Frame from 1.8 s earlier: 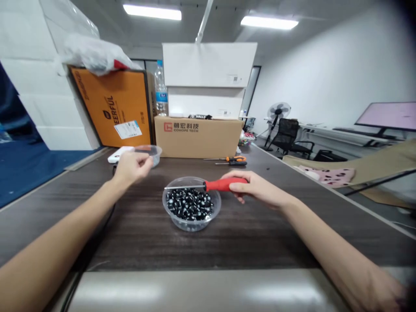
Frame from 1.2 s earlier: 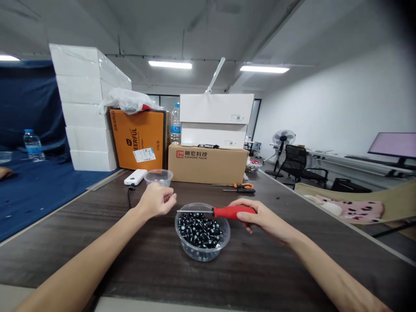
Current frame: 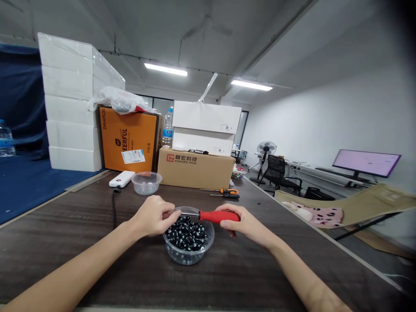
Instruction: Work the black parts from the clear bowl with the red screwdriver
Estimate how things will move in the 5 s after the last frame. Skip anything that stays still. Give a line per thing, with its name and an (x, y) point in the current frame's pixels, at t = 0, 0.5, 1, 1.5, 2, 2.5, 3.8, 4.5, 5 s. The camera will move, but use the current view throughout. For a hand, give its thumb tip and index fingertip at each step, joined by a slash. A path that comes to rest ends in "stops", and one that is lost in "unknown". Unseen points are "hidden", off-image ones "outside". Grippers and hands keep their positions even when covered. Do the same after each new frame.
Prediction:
red-handled screwdriver: (207, 216) (207, 217) (207, 216) (207, 214) (205, 214) (219, 198) (220, 197) (218, 199) (217, 200)
left hand: (179, 212)/(162, 221) (180, 212)/(163, 222) (179, 213)/(162, 222) (180, 213)/(166, 222) (176, 212)/(164, 221) (170, 214)/(176, 209) (173, 228)/(181, 234) (174, 224)/(177, 233) (173, 223)/(169, 232)
right hand: (219, 224)/(215, 216) (218, 222)/(214, 216) (218, 221)/(213, 215) (217, 220)/(211, 215) (216, 220)/(212, 216) (227, 204)/(226, 199) stops

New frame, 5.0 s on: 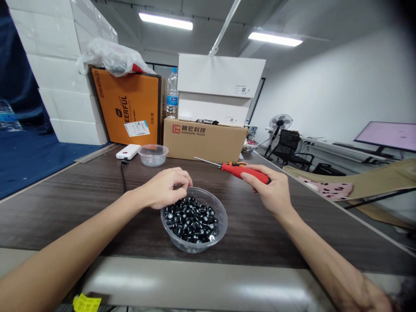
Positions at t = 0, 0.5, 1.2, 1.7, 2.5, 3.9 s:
left hand: (185, 191)/(181, 199) (184, 188)/(175, 199) (189, 190)/(185, 196) (184, 211)/(194, 213) (193, 204)/(190, 204) (186, 179)/(191, 177)
right hand: (242, 173)/(242, 169) (241, 173)/(241, 170) (241, 173)/(242, 170) (242, 173)/(244, 171) (245, 168)/(246, 166) (252, 162)/(249, 170)

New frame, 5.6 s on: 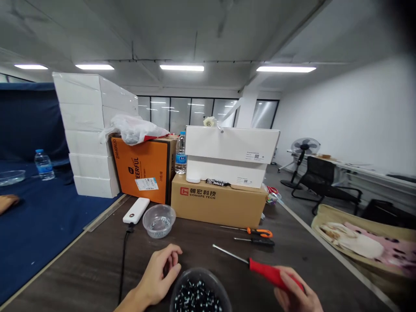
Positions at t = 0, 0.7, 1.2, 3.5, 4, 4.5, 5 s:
red-handled screwdriver: (259, 268) (266, 278) (265, 280) outside outside outside (242, 277)
left hand: (179, 262)/(181, 255) (165, 252)/(167, 248) (158, 246)/(157, 245) outside unknown
right hand: (280, 268)/(273, 271) (286, 271)/(278, 275) (282, 269)/(280, 283) outside outside outside (267, 268)/(265, 278)

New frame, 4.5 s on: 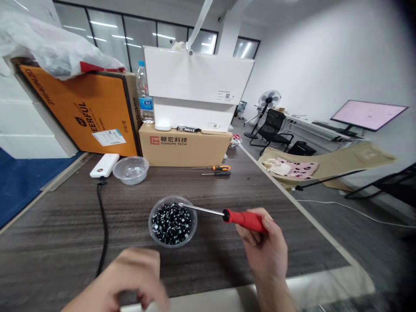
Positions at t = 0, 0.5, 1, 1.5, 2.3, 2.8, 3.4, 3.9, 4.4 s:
red-handled screwdriver: (234, 217) (206, 193) (218, 201) (213, 204) stops
left hand: (161, 295)/(159, 287) (153, 201)/(152, 206) (155, 210)/(158, 208) (159, 217)/(164, 206) (161, 223)/(167, 207) (159, 219)/(166, 209) (161, 221)/(167, 213) (162, 221)/(168, 220) (148, 225)/(161, 217)
right hand: (263, 216)/(251, 218) (224, 184)/(222, 190) (234, 186)/(232, 190) (228, 196)/(228, 195) (231, 194)/(228, 194) (230, 195)/(228, 194) (229, 194)/(226, 193) stops

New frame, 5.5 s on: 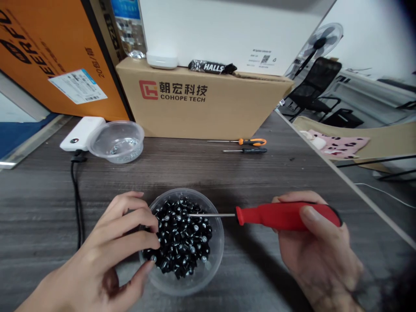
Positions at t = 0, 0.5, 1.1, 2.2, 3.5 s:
red-handled screwdriver: (254, 215) (255, 215) (254, 215) (247, 217) (246, 219)
small black part with screw: (154, 257) (147, 229) hidden hidden hidden
left hand: (146, 251)/(155, 251) (148, 230)/(151, 226) (148, 232)/(159, 219) (153, 238)/(148, 229) (147, 231)/(146, 234)
right hand: (300, 207)/(287, 200) (300, 207)/(289, 202) (297, 207)/(286, 201) (286, 208)/(278, 201) (286, 211)/(278, 205)

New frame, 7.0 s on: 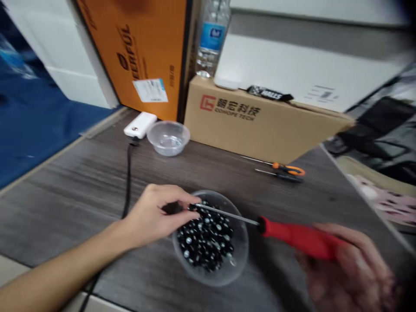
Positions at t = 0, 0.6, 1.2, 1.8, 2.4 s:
red-handled screwdriver: (274, 230) (270, 222) (270, 225) (266, 226) (286, 222)
right hand: (332, 239)/(319, 227) (316, 225)/(300, 219) (317, 226)/(297, 236) (311, 227)/(299, 228) (338, 222)/(316, 219)

